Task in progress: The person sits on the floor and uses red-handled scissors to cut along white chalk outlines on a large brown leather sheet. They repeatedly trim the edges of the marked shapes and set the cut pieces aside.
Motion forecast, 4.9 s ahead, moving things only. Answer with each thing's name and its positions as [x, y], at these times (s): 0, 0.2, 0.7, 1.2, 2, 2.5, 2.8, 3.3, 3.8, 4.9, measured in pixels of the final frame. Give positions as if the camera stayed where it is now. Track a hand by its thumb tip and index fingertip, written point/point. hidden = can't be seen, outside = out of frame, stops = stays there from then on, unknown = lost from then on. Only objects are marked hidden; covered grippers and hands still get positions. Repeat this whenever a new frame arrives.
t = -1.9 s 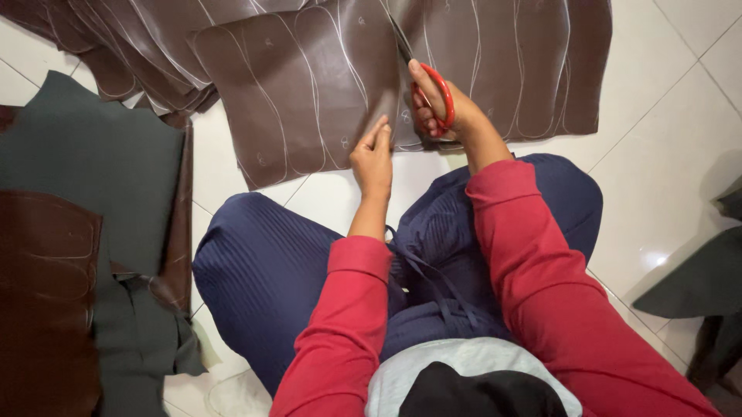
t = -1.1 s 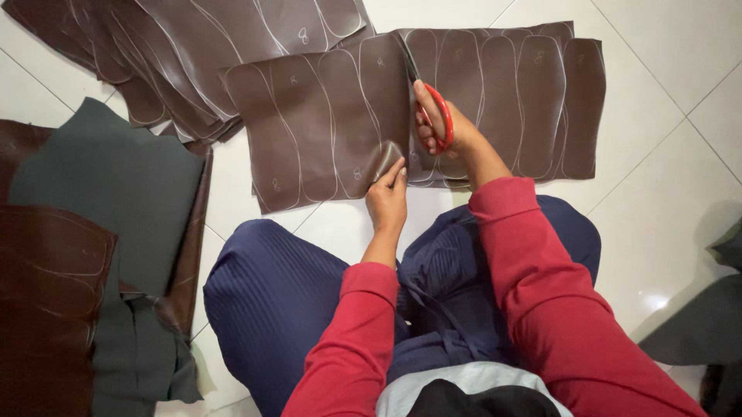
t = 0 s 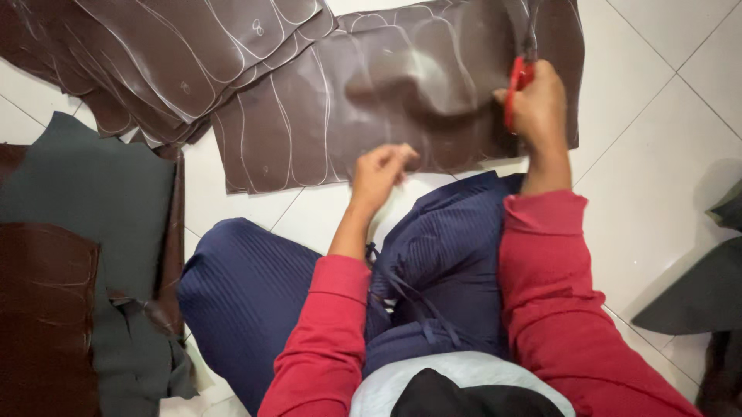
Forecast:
red-handled scissors: [523, 70] [550, 64] [561, 44] [533, 46] [490, 61] [537, 60] [494, 61] [415, 156] [391, 222] [388, 233]
brown leather piece with chalk outlines: [431, 87] [448, 95] [464, 75] [283, 22] [150, 120] stops
brown leather piece with chalk outlines: [464, 23] [464, 23] [481, 65] [281, 34] hidden hidden hidden hidden hidden hidden
brown leather sheet marked with 8s: [296, 133] [296, 133] [296, 133] [296, 133] [422, 83] [523, 54] [397, 65] [379, 98] [378, 105] [356, 126]
left hand: [405, 151]/[408, 147] [383, 129]/[347, 110] [389, 95]/[373, 89] outside [297, 148]/[271, 160] [493, 128]/[492, 78] [253, 78]/[206, 57] [327, 149]/[292, 174] [309, 163]/[288, 187] [350, 156]/[354, 166]
right hand: [494, 95]/[523, 79] [526, 89]/[551, 79] [538, 58]/[565, 59] [507, 63]/[537, 65] [493, 86]/[506, 67] [521, 61]/[525, 66] [476, 71]/[497, 72] [412, 149]/[397, 178] [389, 215]/[379, 247] [387, 227]/[373, 258]

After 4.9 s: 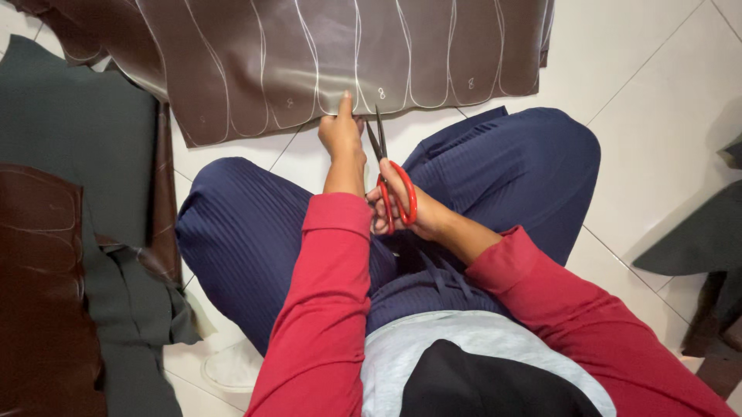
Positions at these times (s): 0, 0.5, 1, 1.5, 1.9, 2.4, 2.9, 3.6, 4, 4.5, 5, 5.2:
red-handled scissors: [388, 171] [385, 147] [386, 155] [387, 128] [388, 128] [388, 130] [386, 118] [388, 117] [384, 91] [387, 88] [384, 63] [384, 56]
brown leather sheet marked with 8s: [354, 56] [364, 61] [368, 64] [367, 63] [369, 66] [370, 65] [369, 59] [369, 59] [361, 51] [362, 53] [361, 45] [358, 45]
left hand: [348, 93]/[352, 105] [364, 97]/[366, 117] [364, 98]/[368, 114] [367, 98]/[368, 117] [368, 98]/[369, 121] [370, 99]/[372, 118] [369, 97]/[372, 122] [370, 98]/[373, 118] [369, 93]/[371, 120] [365, 96]/[369, 109] [346, 94]/[357, 100] [349, 95]/[362, 105]
right hand: [388, 163]/[372, 199] [378, 139]/[379, 175] [380, 146]/[379, 183] [383, 118]/[382, 157] [387, 119]/[383, 160] [386, 121]/[382, 160] [383, 105]/[380, 146] [383, 110]/[380, 148] [381, 82]/[378, 125] [383, 78]/[381, 120] [383, 56]/[383, 101] [385, 48]/[383, 96]

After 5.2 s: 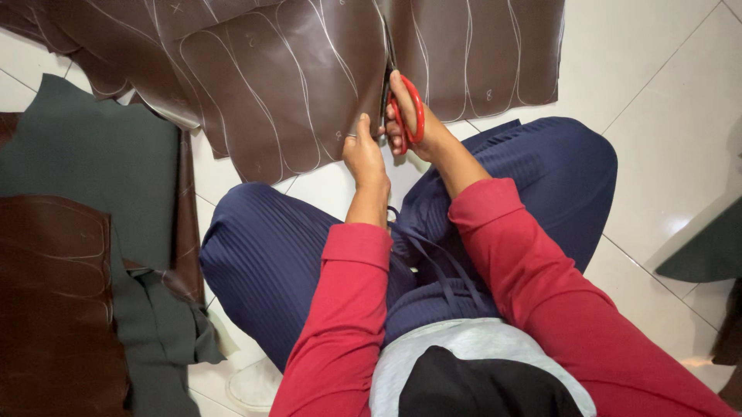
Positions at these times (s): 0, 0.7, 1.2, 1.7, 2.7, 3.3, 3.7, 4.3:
red-handled scissors: [397, 79] [400, 63] [402, 53] [407, 52] [401, 25] [398, 55] [452, 24] outside
brown leather sheet marked with 8s: [371, 70] [371, 65] [372, 65] [373, 65] [366, 54] [366, 56] [377, 51] [460, 25]
left hand: [363, 115]/[375, 124] [366, 117]/[379, 126] [366, 117]/[377, 123] [366, 117]/[378, 124] [379, 118]/[393, 119] [376, 120]/[397, 122] [420, 115]/[431, 136] [392, 68]/[357, 61]
right hand: [397, 72]/[396, 117] [399, 53]/[399, 100] [403, 41]/[406, 91] [401, 43]/[413, 88] [392, 16]/[406, 62] [373, 46]/[400, 61] [431, 41]/[456, 23] [547, 14]/[566, 8]

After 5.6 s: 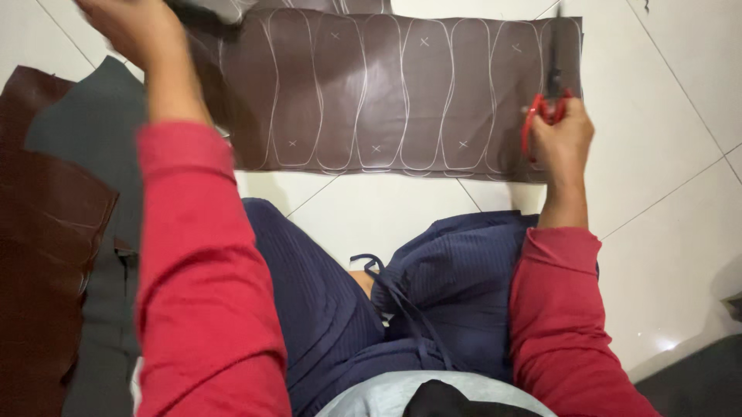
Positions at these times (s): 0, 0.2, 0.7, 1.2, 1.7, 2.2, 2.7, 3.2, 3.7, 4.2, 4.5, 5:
red-handled scissors: [550, 100] [475, 125] [402, 227] [401, 222] [402, 223] [397, 231] [389, 231] [388, 244] [387, 217] [386, 219] [388, 206] [389, 201]
brown leather sheet marked with 8s: [227, 103] [183, 99] stops
brown leather sheet marked with Xs: [400, 95] [400, 95] [400, 95] [359, 160] [354, 160] [354, 166] [356, 171] stops
right hand: [527, 110]/[551, 114] [464, 140]/[489, 140] [404, 224]/[390, 252] [399, 217]/[392, 247] [399, 221]/[394, 246] [399, 225]/[378, 250] [382, 229]/[376, 258] [385, 240]/[372, 263] [386, 209]/[374, 238] [384, 214]/[373, 241] [388, 197]/[370, 231] [391, 191]/[368, 224]

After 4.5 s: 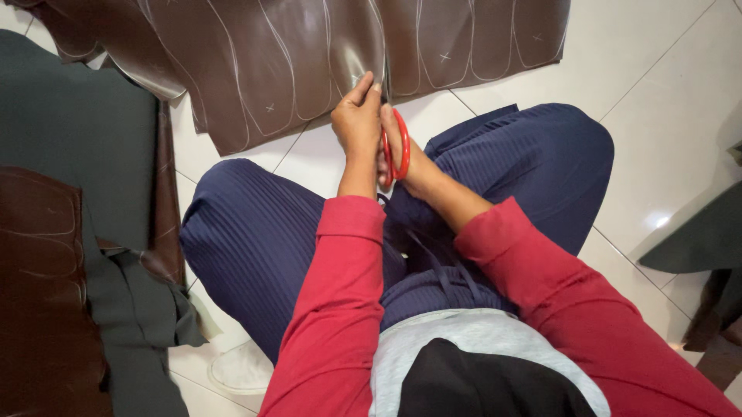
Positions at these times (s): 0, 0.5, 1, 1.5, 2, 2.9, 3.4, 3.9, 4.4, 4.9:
red-handled scissors: [391, 118] [391, 112] [392, 113] [393, 93] [395, 87] [404, 74] [403, 50] [415, 49] [403, 28] [402, 26]
brown leather sheet marked with Xs: [371, 49] [370, 49] [371, 49] [369, 46] [369, 45] [368, 42] [365, 38] [367, 38] stops
left hand: [376, 85]/[368, 73] [376, 85]/[368, 72] [374, 85]/[366, 73] [372, 84]/[364, 70] [372, 84]/[364, 69] [368, 85]/[349, 60] [374, 83]/[353, 60] stops
right hand: [389, 107]/[377, 152] [391, 99]/[373, 144] [391, 100]/[383, 141] [394, 82]/[386, 125] [400, 73]/[389, 120] [406, 63]/[402, 111] [405, 31]/[405, 86] [409, 33]/[421, 84] [394, 10]/[402, 62] [398, 9]/[407, 64]

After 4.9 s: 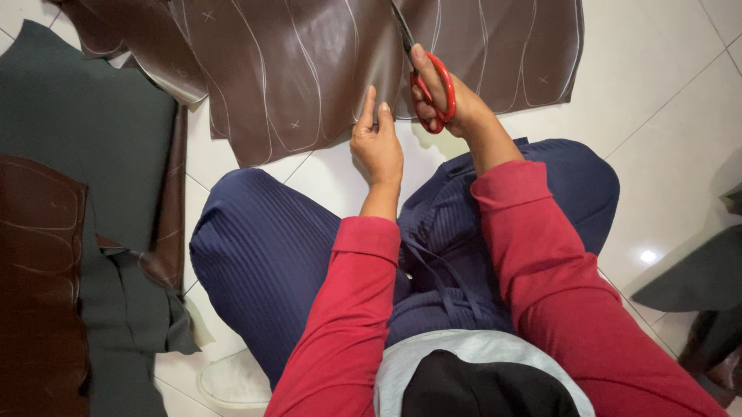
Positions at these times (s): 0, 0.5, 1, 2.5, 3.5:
red-handled scissors: [421, 60] [420, 64] [414, 46] [412, 23] [469, 19]
brown leather sheet marked with Xs: [385, 60] [384, 57] [385, 53] [384, 45] [377, 43]
left hand: [385, 106]/[371, 88] [386, 107]/[377, 87] [395, 113]/[385, 93] [393, 116]/[384, 97] [423, 115]/[417, 92]
right hand: [419, 45]/[422, 95] [417, 49]/[422, 97] [411, 30]/[411, 82] [406, 7]/[406, 58] [440, 37]/[468, 26]

